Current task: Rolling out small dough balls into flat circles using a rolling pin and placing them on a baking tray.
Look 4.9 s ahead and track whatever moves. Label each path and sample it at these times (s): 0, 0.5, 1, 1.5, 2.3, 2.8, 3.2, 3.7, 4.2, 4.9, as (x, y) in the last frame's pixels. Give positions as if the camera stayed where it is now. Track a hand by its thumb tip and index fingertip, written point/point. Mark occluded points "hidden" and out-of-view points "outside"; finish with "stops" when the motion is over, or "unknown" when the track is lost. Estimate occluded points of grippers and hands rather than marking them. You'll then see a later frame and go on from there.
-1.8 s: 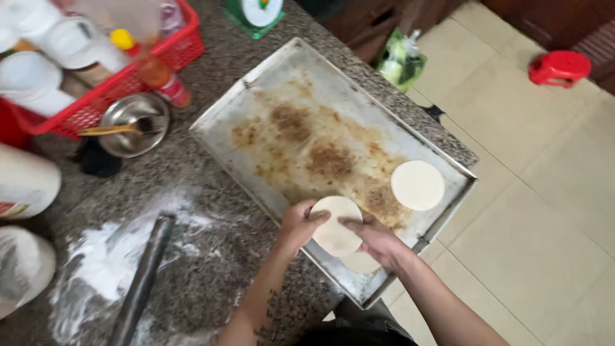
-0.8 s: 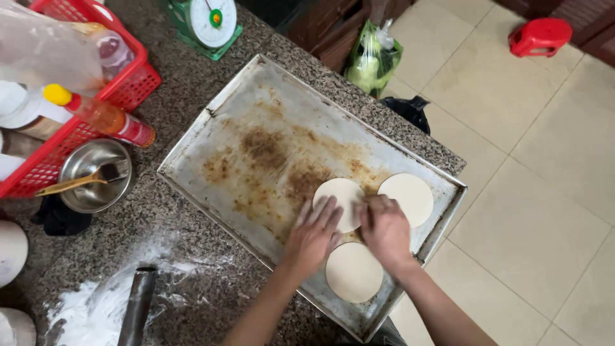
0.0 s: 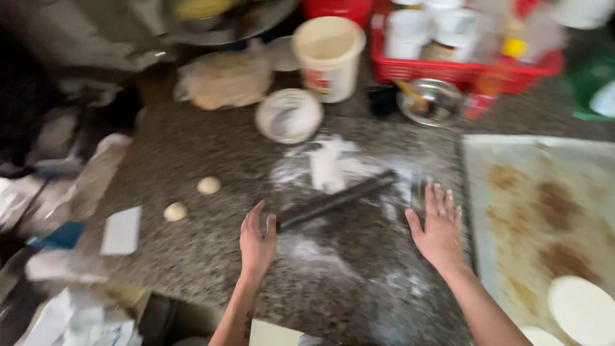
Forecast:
dark rolling pin: (334, 202) (325, 208) (358, 212) (409, 228) (409, 235) stops
small piece of dough: (209, 185) (183, 191) (202, 195) (281, 201) (286, 211) (289, 217) (307, 222) (322, 220) hidden hidden
left hand: (272, 217)/(264, 203) (202, 193)/(187, 176) (212, 185)/(214, 181) (296, 198)/(289, 189) (376, 215)/(369, 204) (281, 196)/(295, 205) (309, 207)/(322, 213) (332, 227)/(337, 214) (359, 213)/(354, 189) (364, 222)/(365, 200)
right hand: (408, 212)/(428, 188) (326, 223)/(317, 194) (344, 225)/(352, 204) (396, 242)/(420, 246) (393, 244)/(417, 246) (390, 243)/(413, 244) (391, 244)/(416, 243) stops

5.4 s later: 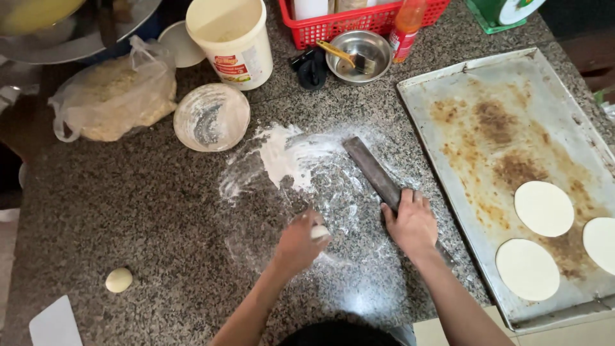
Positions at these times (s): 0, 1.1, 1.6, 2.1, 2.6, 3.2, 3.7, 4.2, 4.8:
dark rolling pin: (389, 193) (380, 198) (332, 227) (332, 220) (383, 203) (384, 203) (348, 223) (342, 212) (388, 203)
small piece of dough: (318, 233) hidden (319, 216) (320, 220) (327, 229) (329, 223) (330, 213) (328, 212) (332, 226)
left hand: (332, 239)/(323, 225) (345, 203)/(336, 183) (315, 222)/(304, 204) (318, 216)/(311, 196) (332, 222)/(325, 216) (358, 246)/(342, 217) (323, 221)/(311, 203) (321, 205)/(317, 181) (338, 218)/(327, 196)
right hand: (382, 209)/(403, 200) (374, 216)/(390, 202) (323, 227)/(333, 203) (316, 223)/(329, 190) (377, 216)/(384, 194) (380, 216)/(387, 194) (337, 227)/(346, 202) (330, 209)/(343, 175) (382, 218)/(393, 196)

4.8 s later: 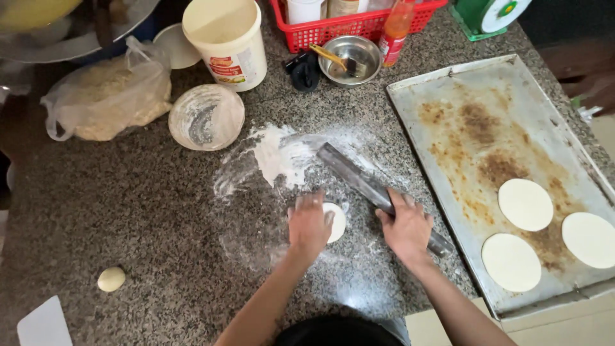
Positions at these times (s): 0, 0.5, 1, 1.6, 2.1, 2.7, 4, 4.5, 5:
dark rolling pin: (382, 198) (357, 212) (342, 191) (364, 223) (397, 197) (344, 215) (394, 196) (343, 232) (340, 205)
small piece of dough: (328, 222) (332, 217) (330, 207) (332, 218) (350, 225) (329, 212) (346, 226) (329, 214) (328, 205)
left hand: (334, 214)/(322, 193) (312, 217)/(311, 194) (308, 152)/(294, 130) (318, 234)/(316, 208) (353, 220)/(346, 214) (318, 199)/(307, 180) (353, 225)/(346, 217) (313, 234)/(302, 211) (315, 189)/(305, 165)
right hand: (377, 213)/(387, 192) (355, 226)/(354, 204) (328, 157)/(344, 131) (369, 231)/(357, 209) (389, 209)/(397, 188) (336, 202)/(339, 179) (386, 209)/(397, 187) (338, 237)/(338, 211) (327, 195)/(343, 164)

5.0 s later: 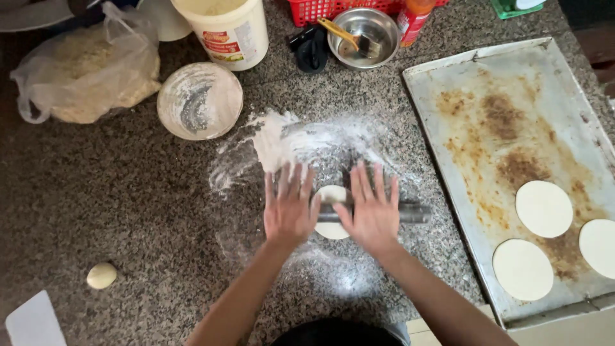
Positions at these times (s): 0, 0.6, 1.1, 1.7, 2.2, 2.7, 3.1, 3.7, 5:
dark rolling pin: (347, 212) (402, 213) (390, 203) (352, 198) (354, 244) (415, 212) (385, 211) (349, 185) (390, 201)
small piece of dough: (333, 211) (336, 220) (337, 223) (336, 209) (337, 219) (342, 224) (341, 225) (335, 203) (306, 224)
left hand: (320, 194)/(310, 166) (336, 218)/(330, 190) (321, 225)/(316, 213) (321, 154)/(307, 128) (320, 269)/(326, 238) (349, 213)/(333, 204) (316, 225)/(313, 203) (311, 138)/(304, 114) (288, 229)/(283, 222)
right hand: (334, 202)/(353, 167) (393, 226)/(405, 201) (378, 215)/(385, 191) (343, 160)/(362, 131) (357, 255)/(345, 225) (406, 226)/(418, 203) (378, 227)/(385, 201) (341, 145)/(362, 118) (380, 214)/(392, 190)

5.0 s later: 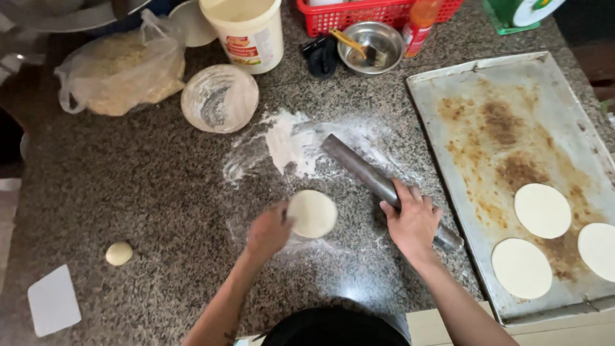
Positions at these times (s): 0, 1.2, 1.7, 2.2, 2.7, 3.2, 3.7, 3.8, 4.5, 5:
dark rolling pin: (391, 192) (333, 176) (344, 228) (400, 192) (351, 223) (346, 191) (370, 226) (390, 208) (375, 201) (348, 195)
small piece of dough: (311, 213) (319, 193) (321, 203) (330, 215) (335, 204) (334, 196) (334, 209) (334, 209) (334, 209) (332, 197)
left hand: (294, 217)/(290, 211) (299, 137)/(285, 113) (300, 242)/(306, 222) (345, 204)/(334, 203) (315, 225)/(309, 198) (315, 152)/(307, 130) (314, 233)/(311, 202) (319, 212)/(309, 187) (311, 220)/(307, 188) (323, 160)/(308, 135)
right hand: (382, 205)/(393, 182) (317, 141)/(335, 114) (347, 237)/(333, 210) (391, 207)/(403, 185) (348, 236)/(342, 214) (336, 159)/(354, 131) (367, 228)/(355, 210) (383, 216)/(388, 197) (368, 212)/(372, 190) (339, 166)/(354, 142)

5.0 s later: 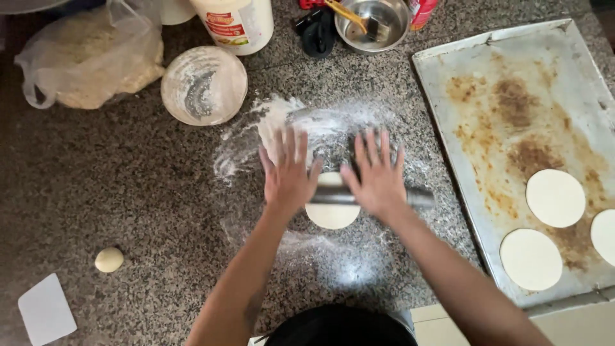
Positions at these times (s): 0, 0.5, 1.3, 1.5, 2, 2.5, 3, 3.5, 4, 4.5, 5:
dark rolling pin: (350, 196) (351, 236) (405, 190) (368, 206) (343, 187) (354, 234) (414, 195) (360, 221) (346, 187) (350, 239) (417, 199)
small piece of dough: (332, 201) (332, 209) (350, 217) (329, 214) (327, 195) (332, 205) (336, 212) (338, 208) (334, 198) (334, 207) (338, 208)
left hand: (322, 158)/(304, 131) (312, 265)/(320, 235) (342, 208)/(337, 206) (308, 220)/(300, 191) (303, 143)/(288, 118) (310, 254)/(319, 230) (343, 199)/(329, 192) (312, 223)/(308, 198) (308, 136)/(297, 111) (304, 265)/(319, 241) (349, 196)/(335, 194)
right hand: (339, 165)/(355, 136) (355, 248)/(345, 221) (394, 203)/(409, 179) (363, 219)/(366, 195) (331, 149)/(348, 121) (356, 245)/(344, 219) (401, 207)/(415, 184) (357, 232)/(355, 211) (340, 146)/(363, 113) (354, 252)/(343, 224) (407, 211)/(423, 190)

